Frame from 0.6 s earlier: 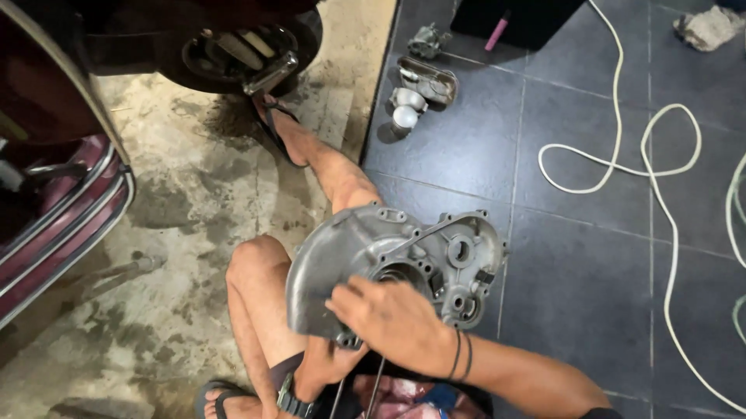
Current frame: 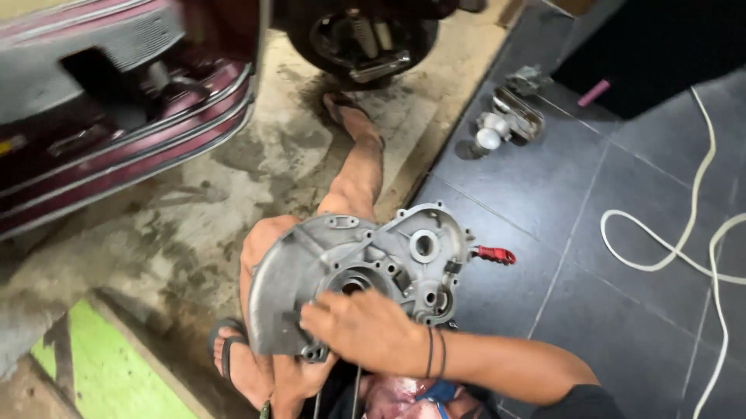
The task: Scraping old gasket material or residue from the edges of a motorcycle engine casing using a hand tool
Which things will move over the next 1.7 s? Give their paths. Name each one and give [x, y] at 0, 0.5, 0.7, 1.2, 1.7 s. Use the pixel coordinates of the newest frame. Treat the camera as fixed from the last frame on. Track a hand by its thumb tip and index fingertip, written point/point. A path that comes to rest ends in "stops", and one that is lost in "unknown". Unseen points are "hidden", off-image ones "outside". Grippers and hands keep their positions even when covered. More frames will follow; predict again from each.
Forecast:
gray metal engine casing: [356, 277] [318, 271] [307, 280] [284, 320] [268, 335]
small dark scraping tool: hidden [184, 372] [165, 399] [152, 353] outside
left hand: [339, 342]/[323, 322] [237, 380]/[255, 346] [224, 405]/[236, 363] outside/[219, 393] outside/[208, 397]
right hand: [325, 313]/[318, 304] [221, 370]/[202, 364] [181, 407]/[181, 393] [164, 379]/[179, 369] outside/[211, 411]

